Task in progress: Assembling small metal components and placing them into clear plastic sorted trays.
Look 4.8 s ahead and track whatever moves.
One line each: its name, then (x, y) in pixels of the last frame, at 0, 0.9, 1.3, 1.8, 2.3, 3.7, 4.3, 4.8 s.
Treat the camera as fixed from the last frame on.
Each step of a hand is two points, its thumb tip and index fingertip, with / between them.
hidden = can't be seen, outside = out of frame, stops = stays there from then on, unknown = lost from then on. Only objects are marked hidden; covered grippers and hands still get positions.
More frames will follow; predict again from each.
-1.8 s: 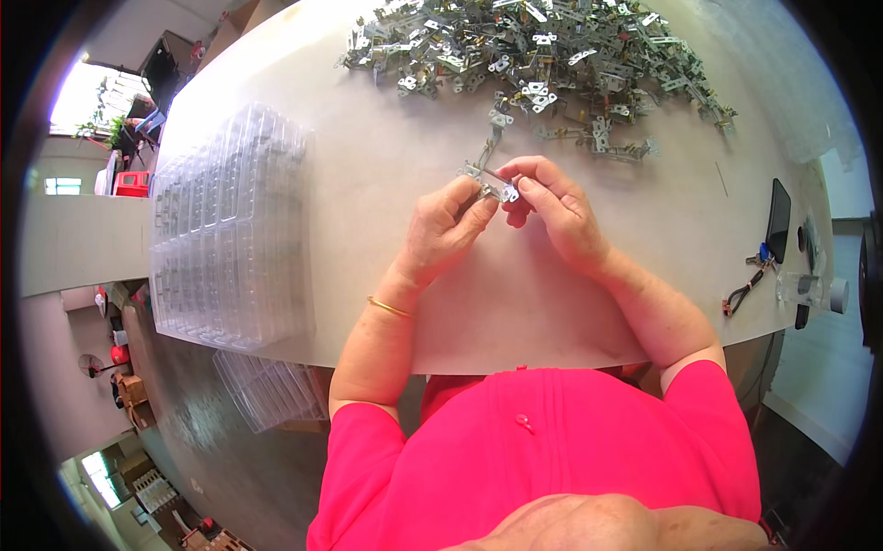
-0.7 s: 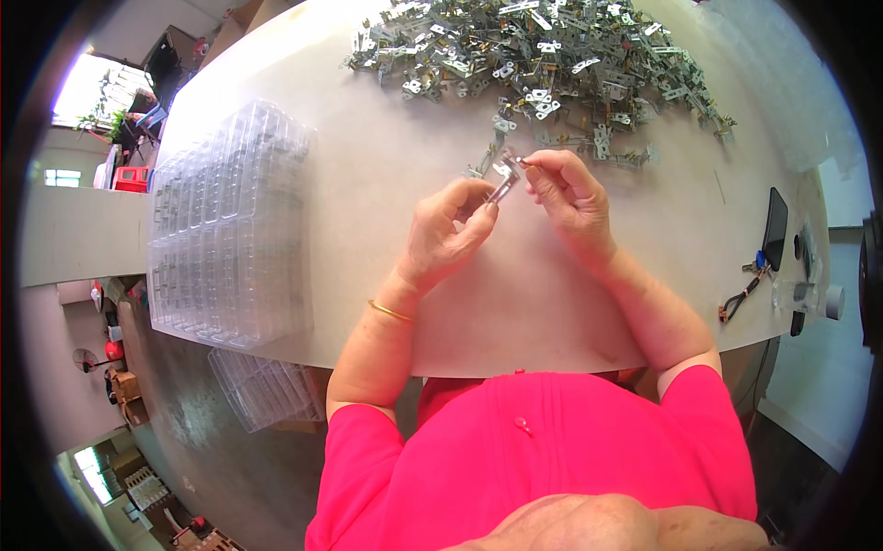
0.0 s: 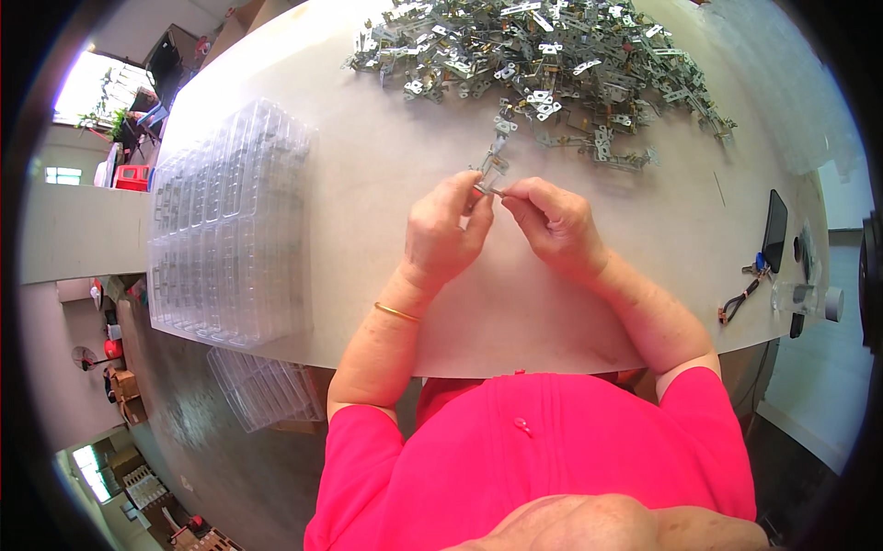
small metal bracket: (486, 186) (479, 203) (472, 185) (252, 206) (179, 258) hidden hidden hidden
small metal bracket: (494, 146) (494, 146) (494, 146) (494, 146) (494, 146) (494, 146) (463, 158) (465, 163)
thin metal pin tool: (498, 193) (502, 183) (525, 169) (525, 162) (521, 169) (513, 161) (525, 162) (478, 134)
left hand: (486, 196)/(483, 176) (462, 212)/(452, 204) (455, 196)/(450, 186) (234, 218)/(240, 209) (174, 260)/(172, 263) (481, 136)/(454, 145) (458, 140)/(455, 145) (454, 146)/(474, 133)
right hand: (509, 202)/(510, 195) (515, 191)/(512, 189) (533, 177)/(527, 178) (533, 170)/(526, 172) (531, 177)/(526, 181) (521, 172)/(517, 177) (530, 169)/(523, 169) (489, 138)/(485, 143)

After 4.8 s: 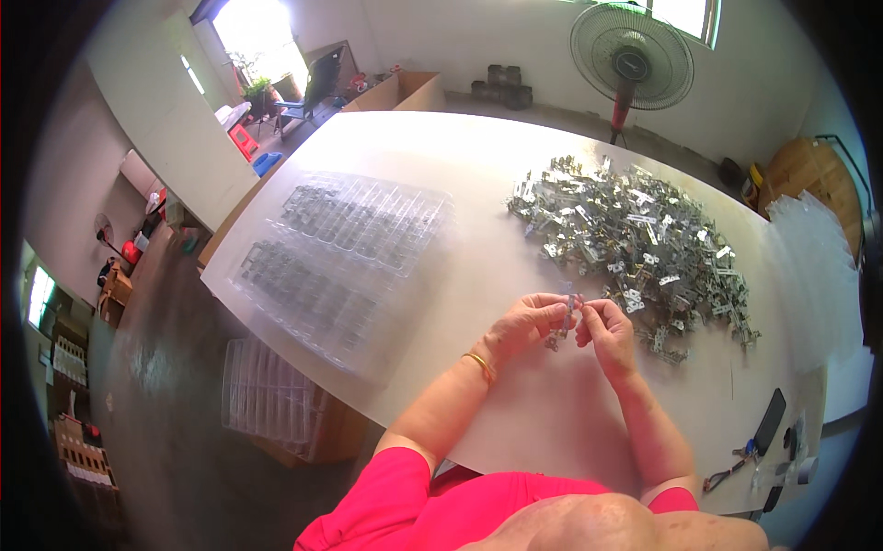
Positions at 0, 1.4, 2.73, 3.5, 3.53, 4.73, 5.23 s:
thin metal pin tool: (579, 302) (566, 317) (567, 317) (560, 314) (559, 313) (568, 317) (569, 319)
left hand: (562, 304)/(576, 300) (549, 303)/(560, 300) (549, 304)/(560, 299) (543, 302)/(554, 295) (541, 302)/(552, 296) (552, 303)/(561, 301) (553, 307)/(564, 302)
right hand: (586, 308)/(581, 310) (764, 430)/(751, 424) (779, 444)/(766, 446) (781, 414)/(758, 435) (780, 409)/(754, 432) (681, 449)/(726, 387) (734, 443)/(744, 435)

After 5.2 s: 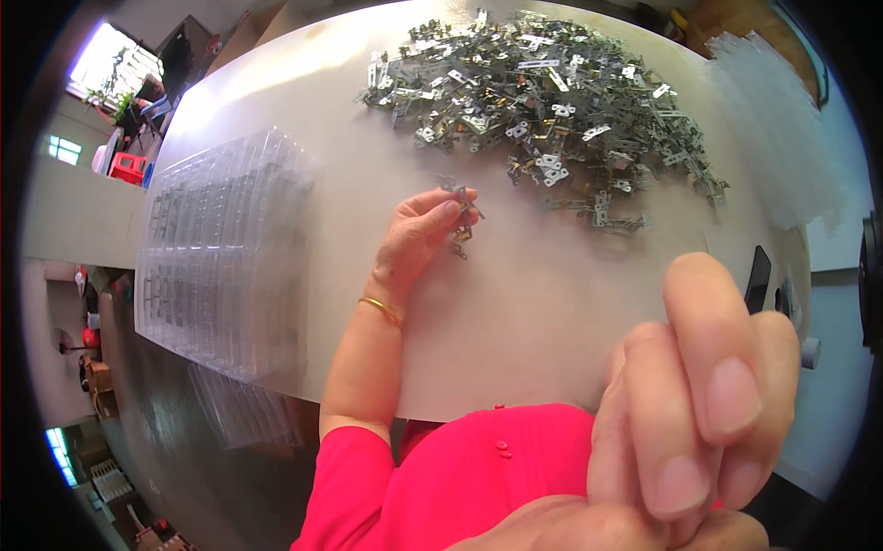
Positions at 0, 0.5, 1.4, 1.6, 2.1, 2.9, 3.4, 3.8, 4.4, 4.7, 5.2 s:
small metal bracket: (459, 218) (455, 215) (469, 224) (471, 226) (479, 200) (492, 222) (506, 236) (490, 200) (490, 211) (490, 224) (509, 246)
thin metal pin tool: (477, 212) (473, 209) (488, 213) (492, 211) (506, 210) (511, 212) (538, 200) (515, 209) (513, 212) (509, 209) (522, 244)
left hand: (451, 204)/(465, 193) (448, 203)/(460, 191) (469, 215)/(484, 202) (474, 212)/(483, 200) (488, 213)/(478, 202) (500, 231)/(491, 218) (514, 243)/(508, 229) (489, 215)/(482, 204) (493, 224)/(482, 211) (500, 231)/(493, 217) (509, 253)/(507, 238)
right hand: (714, 515)/(735, 497) (671, 522)/(715, 470) (494, 212)/(487, 211) (499, 216)/(496, 217) (520, 223)/(515, 224) (518, 228)/(518, 214) (538, 214)/(538, 212) (523, 222)/(523, 225) (522, 222)/(523, 219) (531, 214)/(521, 217) (531, 217)/(527, 222)

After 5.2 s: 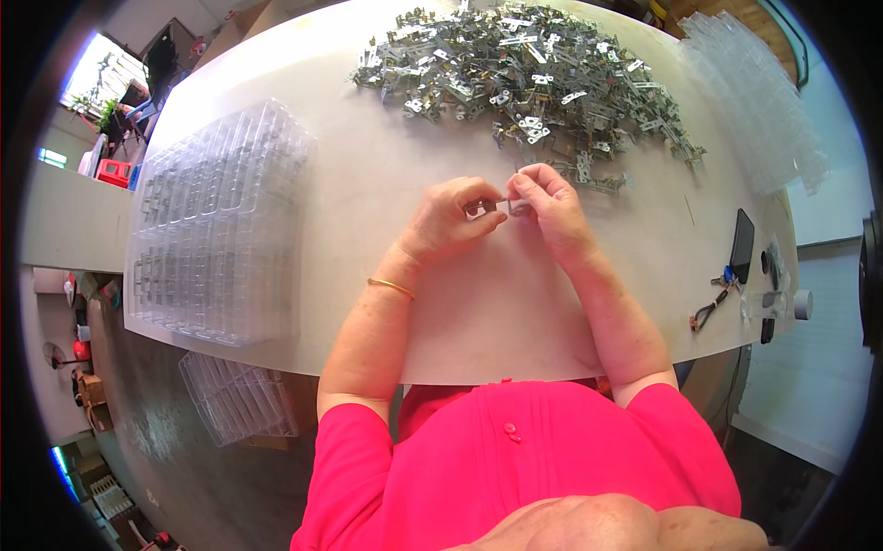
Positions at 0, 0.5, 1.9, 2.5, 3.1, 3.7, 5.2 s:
small metal bracket: (497, 207) (497, 182) (477, 181) (487, 177) (473, 172) (478, 183) (504, 183)
thin metal pin tool: (509, 204) (502, 181) (494, 179) (502, 179) (505, 170) (494, 178) (520, 157)
left hand: (498, 213)/(495, 199) (480, 183)/(485, 181) (470, 172)/(477, 170) (491, 187)/(488, 171) (465, 165)/(467, 163) (474, 175)/(471, 173) (490, 200)/(502, 170)
right hand: (517, 177)/(513, 184) (510, 188)/(508, 188) (501, 192)/(499, 196) (504, 190)/(502, 183) (518, 175)/(511, 171) (505, 187)/(499, 186) (527, 166)/(521, 163)

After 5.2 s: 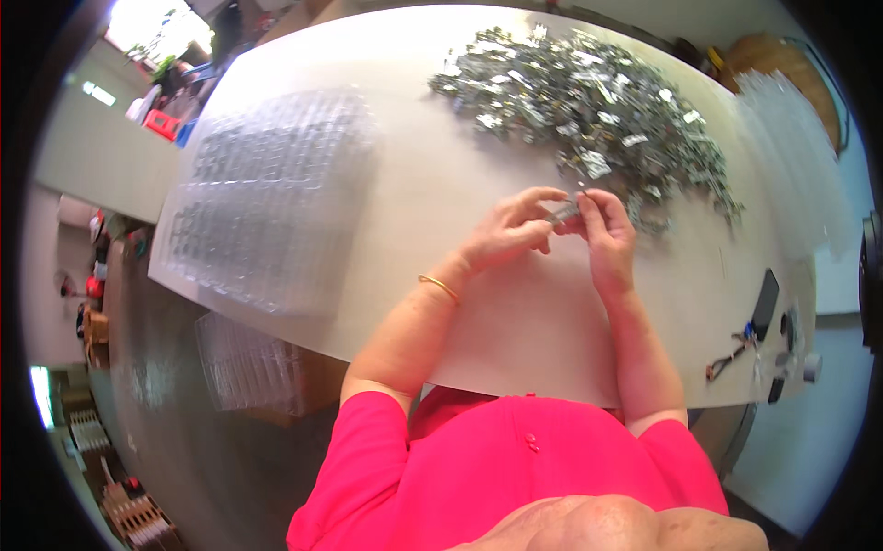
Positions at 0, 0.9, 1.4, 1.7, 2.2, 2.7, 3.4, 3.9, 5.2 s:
small metal bracket: (563, 212) (548, 205) (552, 203) (568, 220) (556, 186) (365, 126) (234, 134) (244, 139) hidden
thin metal pin tool: (581, 190) (562, 207) hidden hidden hidden (573, 195) (565, 204) (563, 207) hidden
left hand: (548, 225)/(562, 199) (546, 225)/(554, 179) (542, 230)/(554, 192) (552, 237)/(558, 211) (550, 202)/(538, 192) (344, 167)/(340, 159) (235, 142)/(225, 149) (242, 149)/(232, 153) (631, 211)/(630, 210)
right hand: (586, 200)/(581, 196) (568, 221)/(568, 217) (581, 206)/(580, 201) (585, 207)/(580, 204) (602, 198)/(594, 193) (577, 206)/(573, 204) (572, 216)/(569, 213) (569, 218)/(566, 214) (516, 253)/(514, 250)

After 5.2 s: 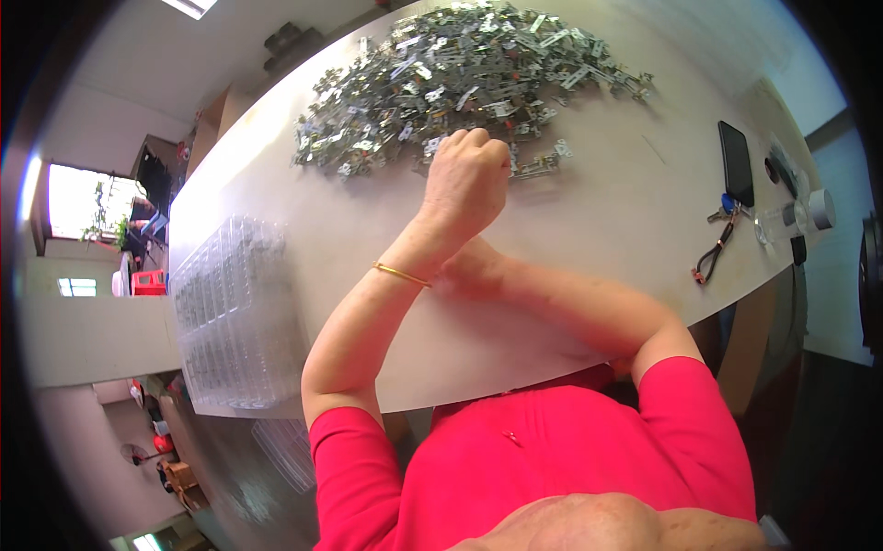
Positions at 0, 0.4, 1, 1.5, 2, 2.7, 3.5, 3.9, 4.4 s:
thin metal pin tool: hidden hidden (402, 271) (394, 210) (385, 206) (390, 213) (388, 210) (388, 212) (390, 217)
small metal bracket: hidden (550, 160) (396, 181) (369, 227) (374, 225) (389, 227) (368, 236) (374, 229) (398, 231)
left hand: (501, 165)/(499, 166) (526, 177)/(522, 175) (383, 159)/(387, 151) (357, 210)/(370, 209) (363, 214)/(374, 217) (390, 220)/(394, 220) (357, 220)/(369, 222) (366, 222)/(372, 224) (385, 230)/(391, 233)
right hand: (421, 269)/(416, 268) (423, 269)/(416, 266) (419, 267)/(420, 265) (406, 218)/(407, 220) (395, 211)/(395, 215) (401, 217)/(398, 214) (398, 215)/(399, 214) (399, 217)/(400, 214) (410, 215)/(395, 220)

